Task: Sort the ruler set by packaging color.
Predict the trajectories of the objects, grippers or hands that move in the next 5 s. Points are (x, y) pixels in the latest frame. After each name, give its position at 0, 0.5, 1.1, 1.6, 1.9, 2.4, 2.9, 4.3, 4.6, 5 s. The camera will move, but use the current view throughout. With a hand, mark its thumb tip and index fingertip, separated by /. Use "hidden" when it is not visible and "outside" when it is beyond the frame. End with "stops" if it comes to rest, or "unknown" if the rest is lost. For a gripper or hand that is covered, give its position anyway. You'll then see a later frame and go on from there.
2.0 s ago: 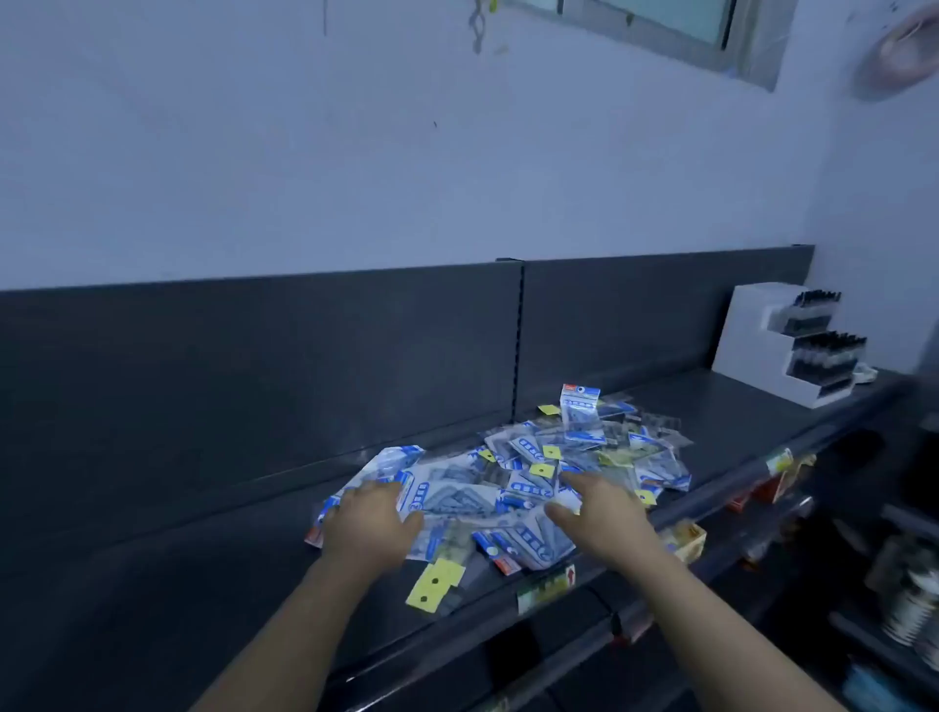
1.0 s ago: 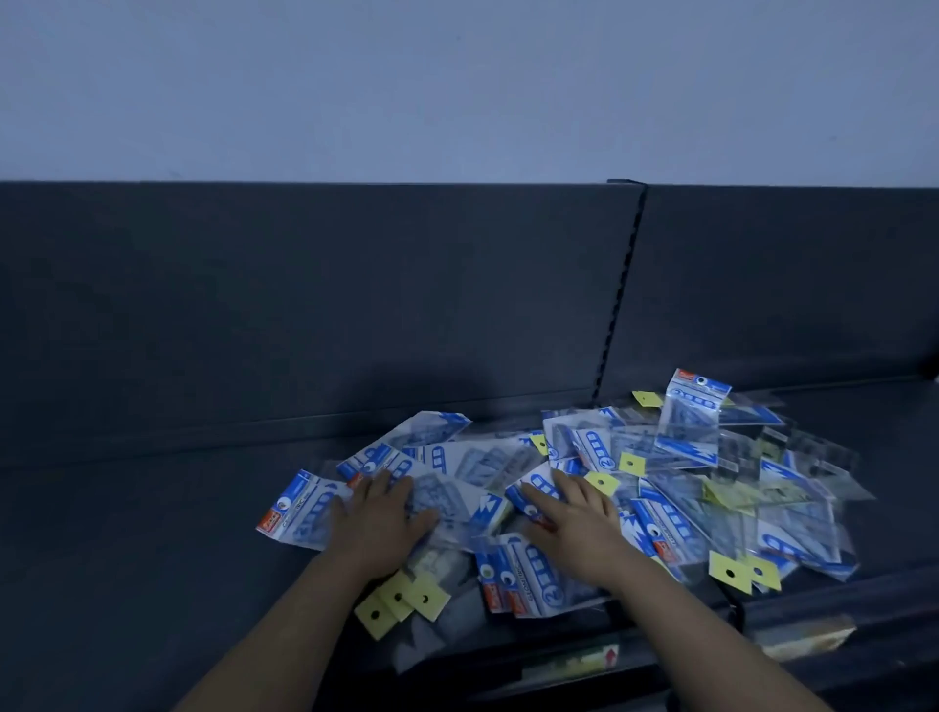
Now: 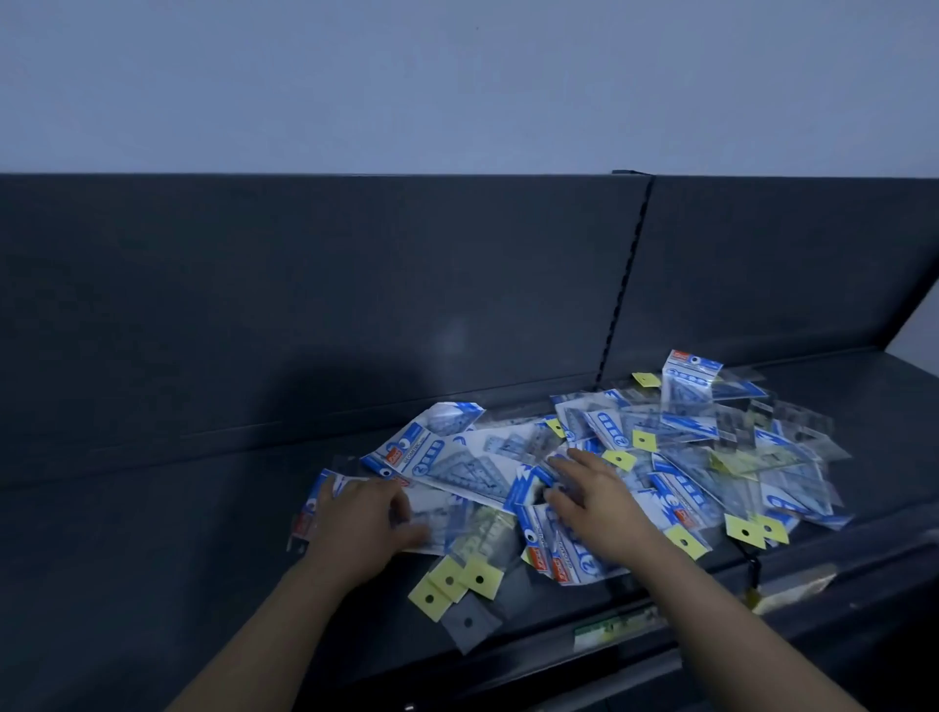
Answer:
bunch of clear rulers with yellow tags: hidden hidden hidden (721, 457) (701, 465) (702, 452) (698, 406) (625, 371) (627, 398) (636, 369)
clear ruler pack with yellow tag: hidden hidden hidden hidden hidden hidden hidden (802, 446) (808, 455) (825, 443)
blue and white set square pack: (792, 473) (792, 473) (792, 473) (787, 480) (780, 479) (822, 472) (844, 457) stops
left hand: (433, 521)/(403, 517) (562, 448)/(547, 449) (744, 471)/(701, 439) (736, 462)/(693, 439) (703, 453)/(691, 450) (750, 481)/(700, 449) (716, 431)/(710, 432) (647, 396)/(619, 393) (644, 412)/(612, 399) (649, 379)/(633, 372)
right hand: (546, 487)/(548, 455) (680, 483)/(677, 458) (805, 462)/(765, 457) (800, 490)/(790, 445) (802, 472)/(795, 432) (840, 474)/(807, 441) (824, 453)/(791, 438) (723, 454)/(738, 420) (737, 439)/(747, 412) (753, 431)/(756, 407)

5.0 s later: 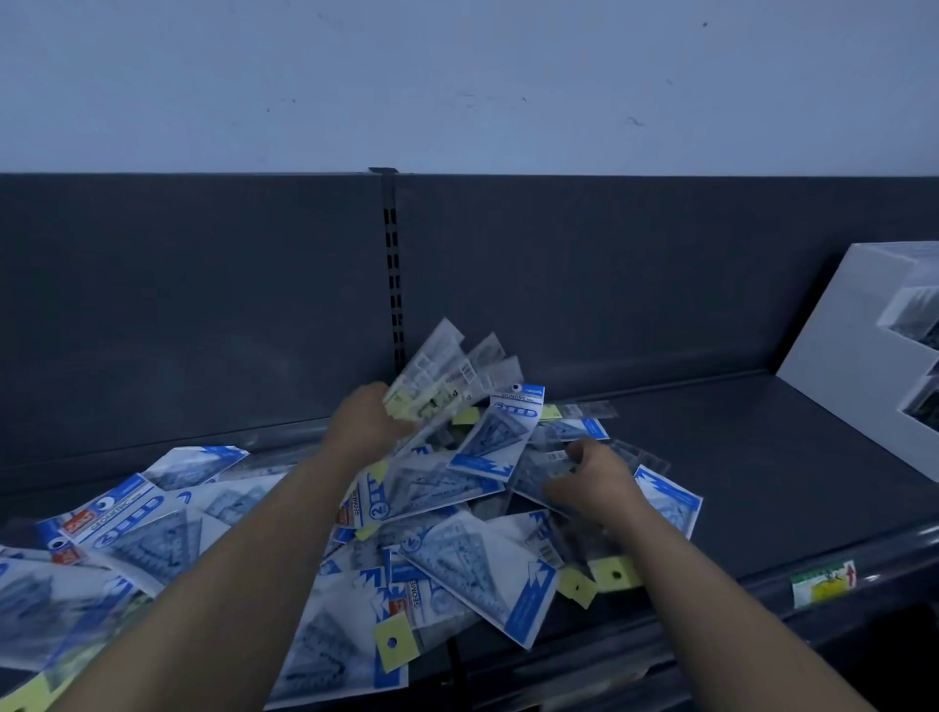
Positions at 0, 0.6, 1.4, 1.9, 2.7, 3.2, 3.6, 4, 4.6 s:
bunch of clear rulers with yellow tags: (415, 407) (424, 450) (12, 570) outside outside outside stops
clear ruler pack with yellow tag: (584, 514) (579, 515) (112, 555) outside outside outside stops
blue and white set square pack: hidden hidden hidden hidden hidden hidden outside (30, 602) outside
blue and white set square pack: hidden hidden hidden hidden hidden hidden hidden (133, 532) (112, 502)
left hand: (415, 422)/(401, 412) (426, 465)/(409, 452) outside outside outside outside outside (7, 662)/(64, 553) outside
right hand: (545, 484)/(569, 452) (545, 477)/(561, 472) (126, 525)/(115, 493) outside outside outside (18, 630)/(75, 581) (147, 572)/(193, 543) (125, 521)/(120, 549)

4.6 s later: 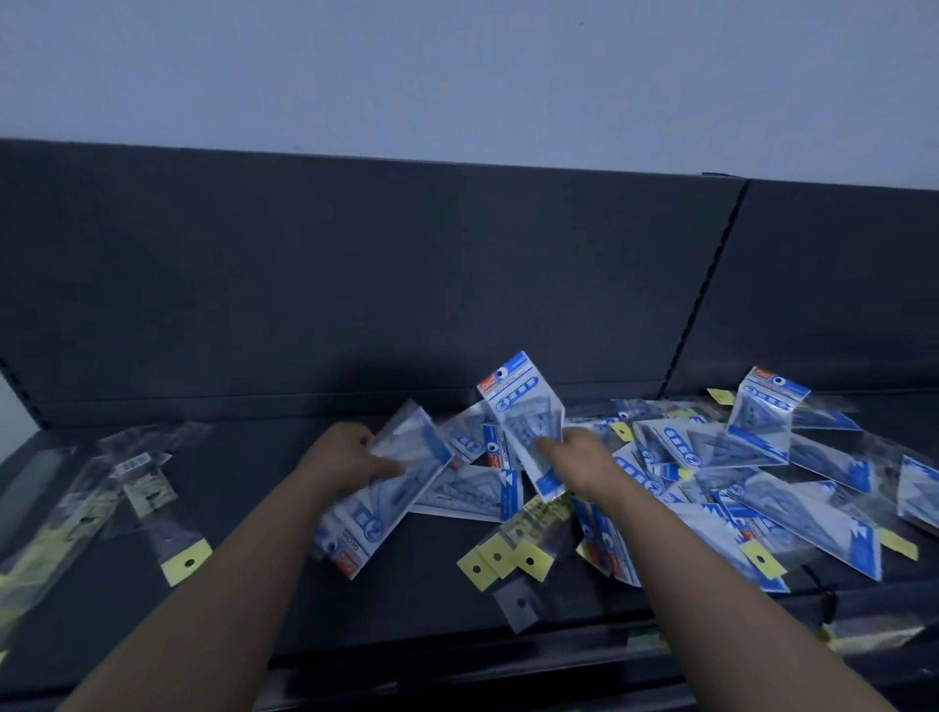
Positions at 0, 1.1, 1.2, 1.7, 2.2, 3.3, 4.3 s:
blue and white set square pack: (381, 489) (387, 416) (409, 420) (447, 450) (404, 434) (694, 492) (813, 480)
blue and white set square pack: (527, 421) (495, 376) (507, 366) (534, 416) (506, 411) (794, 486) (898, 458)
left hand: (402, 470)/(373, 466) (394, 412)/(393, 393) (418, 419)/(413, 402) (459, 441)/(451, 423) (418, 430)/(424, 402) (727, 478)/(677, 417) (787, 456)/(718, 407)
right hand: (538, 437)/(539, 457) (510, 428)/(506, 405) (526, 416)/(521, 407) (542, 461)/(535, 458) (493, 442)/(500, 437) (756, 510)/(781, 485) (847, 482)/(886, 458)

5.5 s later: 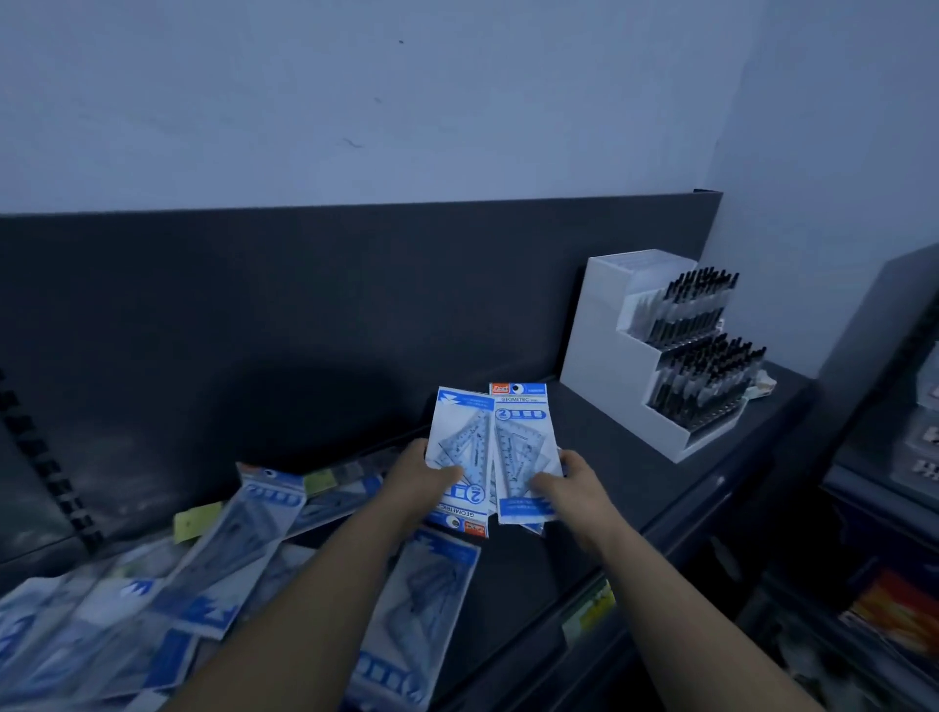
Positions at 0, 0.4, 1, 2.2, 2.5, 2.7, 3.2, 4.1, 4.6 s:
blue and white set square pack: (418, 617) (418, 617) (418, 617) (406, 501) (374, 498) (343, 505) (326, 503) (555, 405) (575, 419)
blue and white set square pack: (461, 460) (500, 451) (506, 441) (504, 447) (504, 447) (504, 447) (504, 447) hidden hidden
blue and white set square pack: (524, 452) (555, 451) (563, 441) (558, 454) (558, 454) (558, 454) (558, 454) hidden hidden
blue and white set square pack: (235, 551) (235, 551) (235, 551) (243, 534) (247, 535) (245, 533) (296, 525) (521, 452) (523, 444)
bundle of clear rulers with yellow labels: (286, 492) (286, 492) (286, 492) (286, 492) (286, 492) (286, 492) (286, 492) (286, 492) (311, 484)
clear ruler packs with yellow tags: hidden hidden hidden (365, 637) (365, 637) (365, 637) (365, 637) (383, 597) (391, 576)
left hand: (459, 470)/(453, 457) (492, 455)/(491, 450) (455, 456)/(430, 426) (250, 567)/(214, 555) (222, 532)/(200, 549) (225, 530)/(210, 545) (210, 559)/(178, 534) (505, 433)/(474, 416) (399, 570)/(358, 552)
right hand: (532, 481)/(538, 463) (579, 471)/(576, 456) (500, 468)/(503, 438) (438, 492)/(433, 487) (397, 517)/(414, 490) (368, 531)/(374, 502) (324, 547)/(340, 516) (555, 447)/(572, 386) (406, 467)/(397, 452)

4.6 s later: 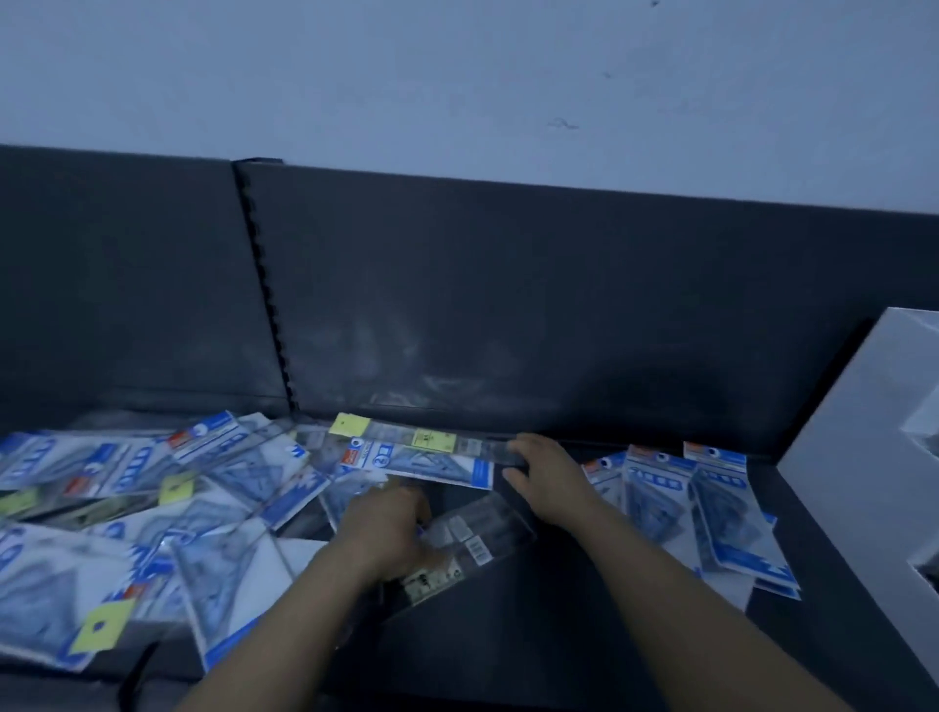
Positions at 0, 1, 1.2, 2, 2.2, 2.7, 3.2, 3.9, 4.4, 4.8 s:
bundle of clear rulers with yellow labels: (425, 439) (454, 497) (455, 504) (546, 427) (524, 402) (433, 463) (430, 465) (366, 404) (322, 434) (294, 396)
clear ruler packs with yellow tags: (448, 558) (447, 571) (450, 575) (499, 506) (479, 464) (407, 472) (407, 473) (330, 414) hidden hidden
clear plastic ruler: hidden hidden hidden hidden hidden (329, 494) (288, 451) (193, 326) (207, 438) (152, 409)
left hand: (451, 555)/(430, 518) (449, 577)/(453, 543) (459, 584)/(462, 543) (434, 528)/(414, 489) (343, 495)/(327, 470) (315, 517)/(294, 507) (304, 517)/(301, 495) (199, 357)/(177, 371) (200, 465)/(182, 456) (156, 454)/(147, 445)
right hand: (507, 465)/(509, 448) (508, 571)/(502, 527) (523, 601)/(508, 538) (601, 514)/(605, 510) (569, 489)/(570, 484) (488, 531)/(492, 510) (486, 528)/(483, 514) (417, 460)/(408, 455) (343, 473)/(346, 472) (274, 442)/(275, 446)

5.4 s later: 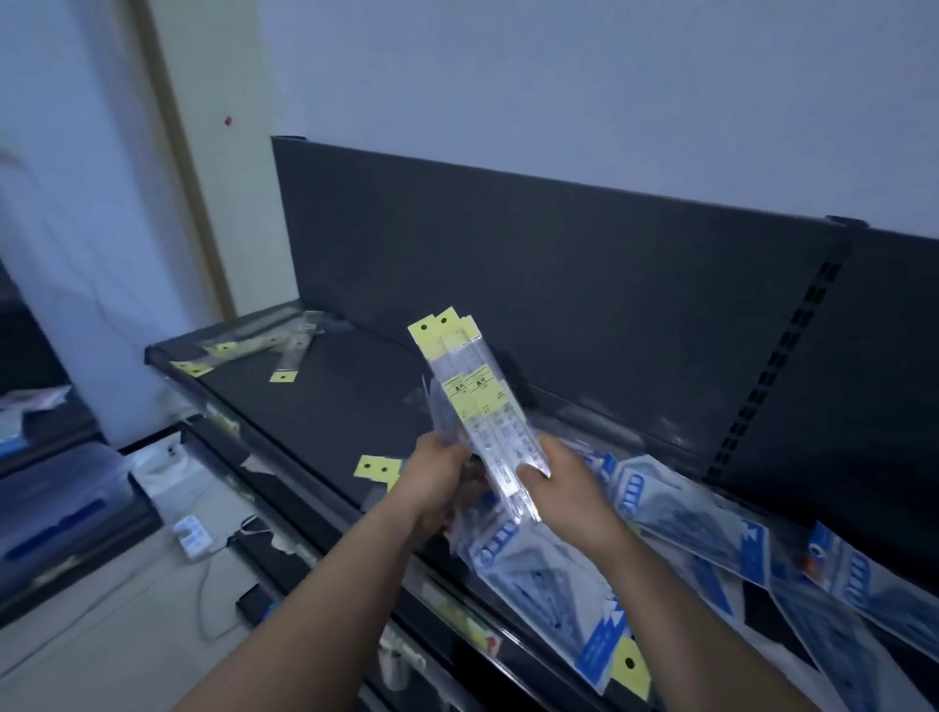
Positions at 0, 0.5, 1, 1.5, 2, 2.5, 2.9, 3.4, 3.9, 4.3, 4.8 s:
bundle of clear rulers with yellow labels: (475, 399) (313, 345) (295, 343) (325, 362) (323, 348) stops
clear plastic ruler: (440, 418) (233, 378) (219, 368) hidden hidden hidden hidden hidden hidden hidden hidden
few clear rulers with yellow tags: (429, 474) (429, 474) (429, 474) (429, 474) (429, 474) (429, 474) (429, 476) (453, 423) (444, 472) (451, 454) (457, 418)
large blue and white geometry set pack: (543, 578) (543, 578) (543, 578) (543, 578) (543, 578) (543, 578) (543, 578) (543, 578) (549, 560) (571, 577) (592, 592)
left hand: (474, 453)/(490, 452) (245, 364)/(266, 351) (223, 340)/(238, 331) (265, 334)/(251, 321) (292, 330)/(300, 311) (378, 390)/(395, 380) (465, 462)/(477, 434) (444, 434)/(450, 434) (445, 484)/(464, 458) (435, 470)/(452, 446) (465, 451)/(441, 442)
right hand: (524, 460)/(507, 450) (277, 367)/(272, 368) (257, 334)/(247, 329) (301, 337)/(322, 332) (307, 345)/(338, 334) (408, 427)/(446, 418) (485, 488)/(538, 483) (512, 497)/(561, 473) (484, 507)/(532, 476) (517, 534)/(536, 506) (470, 528)/(496, 494)

